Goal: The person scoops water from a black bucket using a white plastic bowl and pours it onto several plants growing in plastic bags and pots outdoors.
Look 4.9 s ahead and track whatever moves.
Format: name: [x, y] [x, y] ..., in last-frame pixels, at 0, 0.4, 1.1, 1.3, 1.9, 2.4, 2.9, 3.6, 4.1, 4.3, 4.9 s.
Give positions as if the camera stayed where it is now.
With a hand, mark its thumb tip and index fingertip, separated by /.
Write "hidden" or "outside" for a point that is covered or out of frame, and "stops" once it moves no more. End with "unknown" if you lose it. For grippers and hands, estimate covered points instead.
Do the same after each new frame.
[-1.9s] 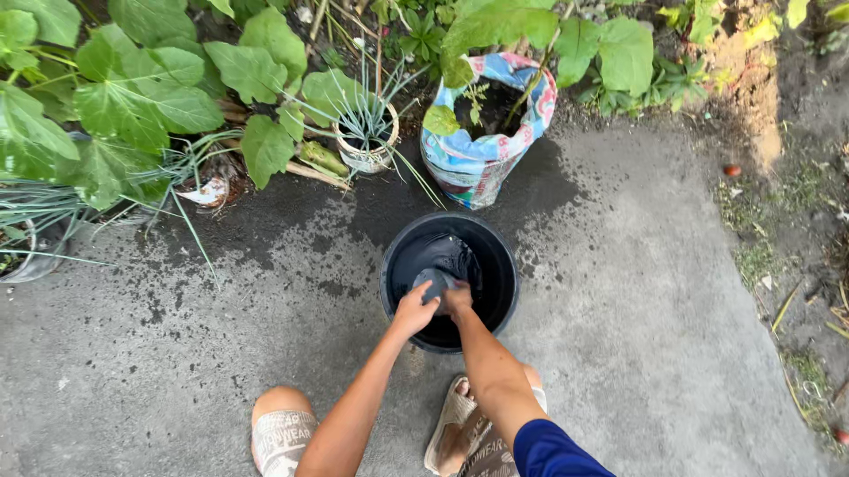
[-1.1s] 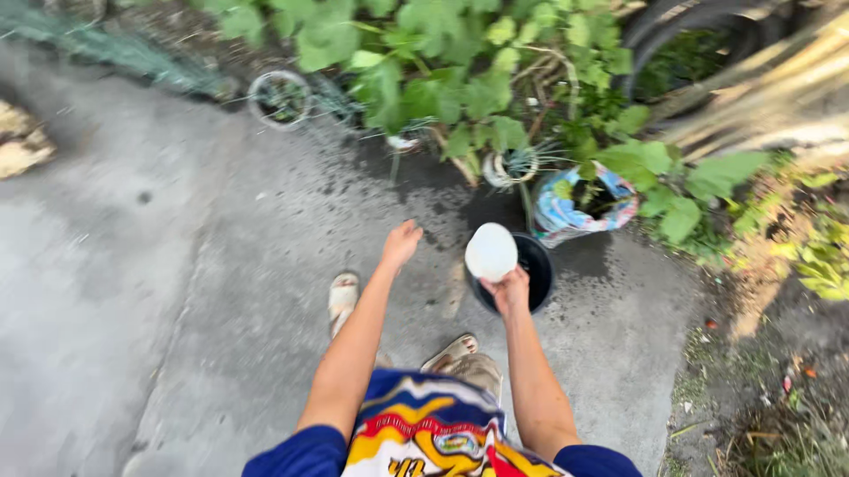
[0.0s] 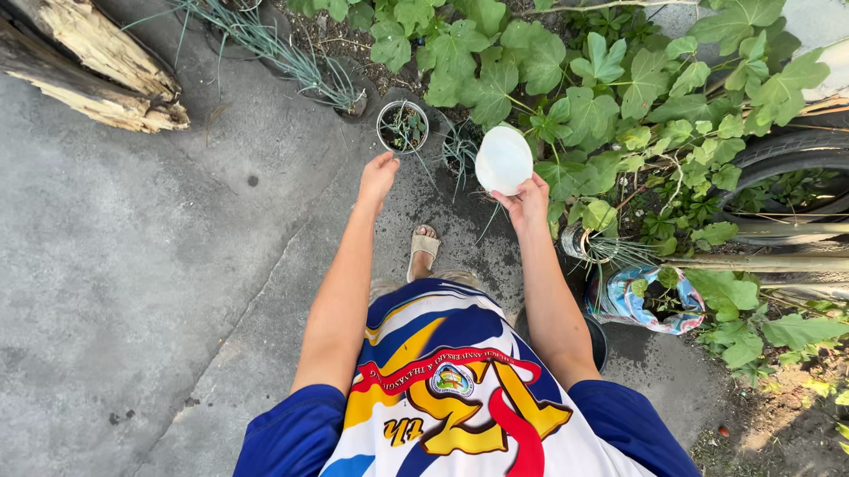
white plastic bowl: [504, 160] [475, 129] [449, 86] [449, 82] [445, 75] [445, 71] [439, 62] [439, 54] [444, 46] [446, 45] [452, 37]
left hand: [399, 157]/[393, 149] [431, 99]/[437, 95] [427, 53]/[438, 53] [427, 49]/[438, 48] [421, 37]/[430, 37] [420, 37]/[430, 36] [413, 32]/[423, 29] [418, 33]/[411, 36] [425, 40]/[419, 41] [421, 35]/[419, 41] [431, 31]/[424, 32]
right hand: [519, 187]/[528, 172] [493, 152]/[504, 139] [466, 108]/[483, 98] [465, 102]/[482, 93] [462, 93]/[480, 83] [461, 87]/[480, 77] [455, 79]/[474, 68] [454, 72]/[475, 59] [456, 65]/[480, 52] [458, 63]/[481, 51] [461, 57]/[487, 46]

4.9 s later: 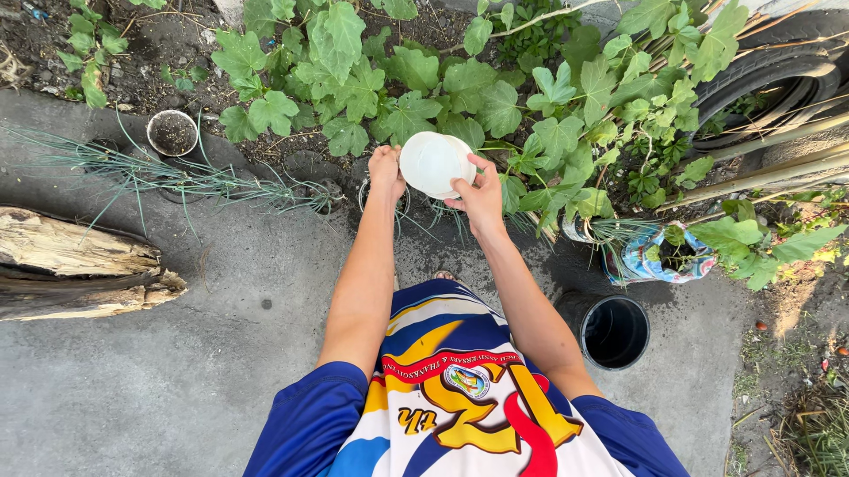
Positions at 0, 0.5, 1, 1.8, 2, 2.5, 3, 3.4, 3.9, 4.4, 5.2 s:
white plastic bowl: [436, 164] [447, 161] [452, 158] [465, 148] [465, 147] [450, 151] [415, 156] [390, 165] [362, 165] [353, 165] [347, 154]
left hand: [399, 142]/[394, 147] [405, 142]/[405, 148] [415, 138]/[408, 143] [427, 131]/[418, 133] [422, 127]/[423, 137] [385, 147]/[387, 145] [347, 167]/[356, 161] [334, 174]/[344, 166] [317, 161]/[325, 170] [312, 161]/[322, 165] [307, 155]/[318, 160]
right hand: [454, 182]/[470, 158] [464, 181]/[482, 156] [464, 177]/[485, 153] [471, 171]/[498, 147] [473, 170]/[499, 146] [475, 178]/[486, 158] [443, 176]/[449, 151] [417, 181]/[425, 150] [376, 184]/[393, 150] [358, 182]/[381, 153] [347, 174]/[372, 144]

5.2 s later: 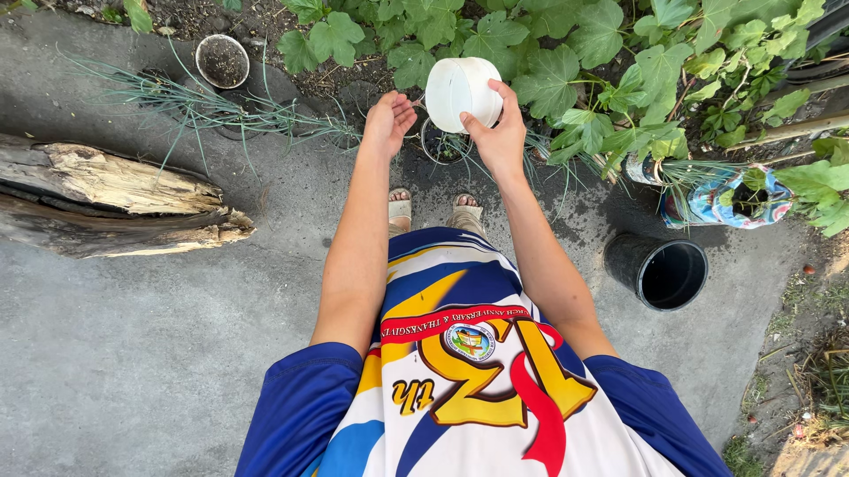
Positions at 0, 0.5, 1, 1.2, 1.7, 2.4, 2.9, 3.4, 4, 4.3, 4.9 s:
white plastic bowl: [463, 94] [468, 93] [461, 88] [457, 84] [457, 72] [598, 229] [663, 341] [715, 326] [682, 292] [653, 266] [660, 279]
left hand: [394, 91]/[403, 96] [401, 89]/[411, 95] [399, 89]/[409, 96] [395, 88]/[405, 94] [375, 82]/[395, 89] [552, 177]/[552, 180] [698, 316]/[683, 312] [743, 320]/[735, 322] [690, 297]/[675, 285] [673, 283]/[661, 270] [676, 280]/[667, 268]
right hand: [463, 117]/[491, 83] [463, 119]/[496, 83] [450, 123]/[481, 83] [442, 125]/[472, 83] [435, 126]/[472, 87] [598, 256]/[610, 246] [669, 364]/[663, 358] [726, 340]/[722, 341] [678, 294]/[695, 281] [641, 276]/[656, 259] [663, 285]/[659, 269]

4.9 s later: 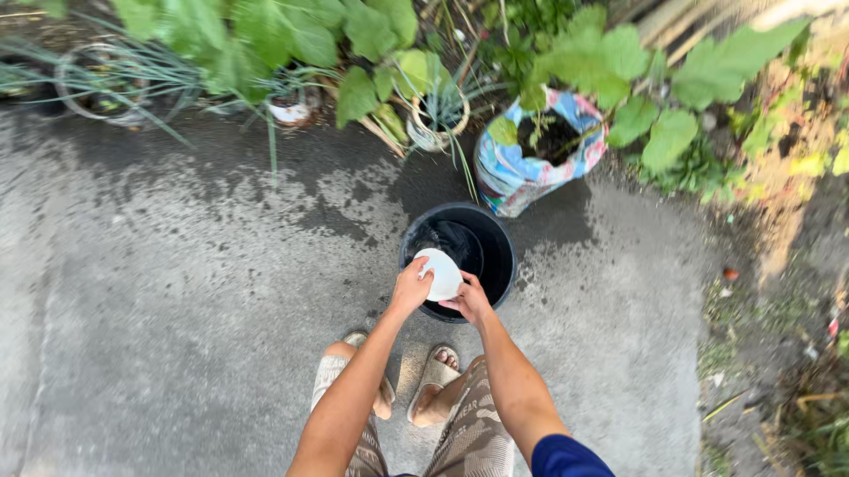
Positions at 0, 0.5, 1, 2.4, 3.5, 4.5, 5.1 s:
white plastic bowl: [436, 274] [427, 250] [251, 135] outside outside outside outside
left hand: [437, 265]/[429, 251] [325, 262]/[312, 251] [110, 214]/[116, 210] outside outside outside outside
right hand: [453, 287]/[454, 267] [448, 281]/[448, 226] [286, 153]/[278, 109] outside outside outside outside

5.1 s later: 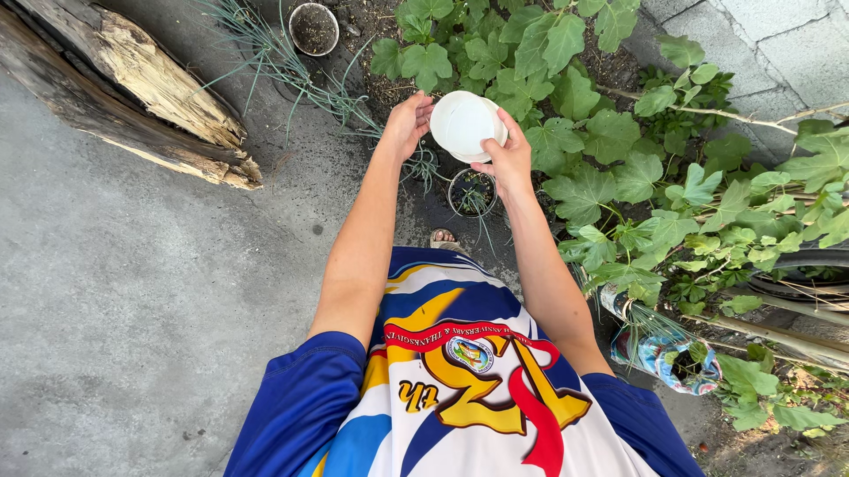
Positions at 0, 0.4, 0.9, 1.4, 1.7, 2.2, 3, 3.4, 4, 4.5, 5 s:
white plastic bowl: [468, 126] [465, 118] [458, 109] [454, 103] [459, 106] [462, 105] [515, 159] [534, 187] [549, 242] [570, 258] [491, 192]
left hand: [420, 92]/[432, 101] [414, 87]/[428, 95] [405, 80]/[420, 86] [401, 76]/[416, 83] [406, 78]/[422, 85] [411, 79]/[426, 87] [472, 123]/[484, 132] [493, 145]/[504, 153] [520, 192]/[525, 201] [538, 201]/[544, 210] [454, 146]/[464, 159]
right hand: [484, 142]/[501, 110] [479, 133]/[498, 102] [472, 122]/[492, 92] [467, 115]/[487, 86] [470, 116]/[493, 90] [473, 115]/[496, 92] [519, 169]/[550, 155] [538, 201]/[569, 189] [551, 253]/[581, 250] [570, 272]/[603, 269] [490, 203]/[526, 191]

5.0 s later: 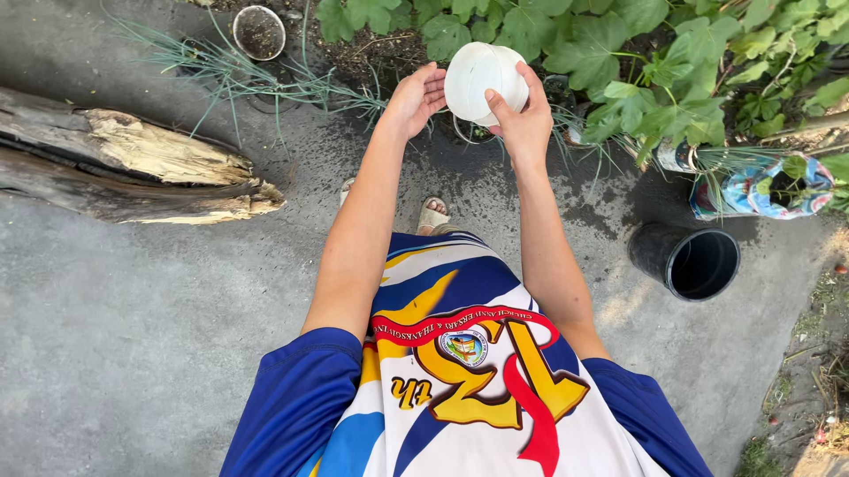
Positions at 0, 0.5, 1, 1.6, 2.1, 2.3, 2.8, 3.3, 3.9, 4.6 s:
white plastic bowl: [486, 83] [384, 44] [342, 21] [320, 9] outside outside [445, 86] [584, 252] [683, 321] [709, 284]
left hand: [431, 63]/[448, 73] [340, 38]/[361, 48] [311, 25]/[333, 35] [304, 20]/[323, 29] [297, 24]/[312, 36] [284, 27]/[307, 39] [311, 50]/[342, 50] [579, 205]/[572, 206] [703, 307]/[688, 305] [715, 258]/[702, 250]
right hand: [489, 94]/[520, 64] [384, 58]/[415, 23] [337, 40]/outside [315, 41]/outside [289, 47]/outside [289, 52]/outside [463, 113]/[477, 108] [586, 280]/[589, 273] [673, 341]/[670, 345] [730, 286]/[727, 287]

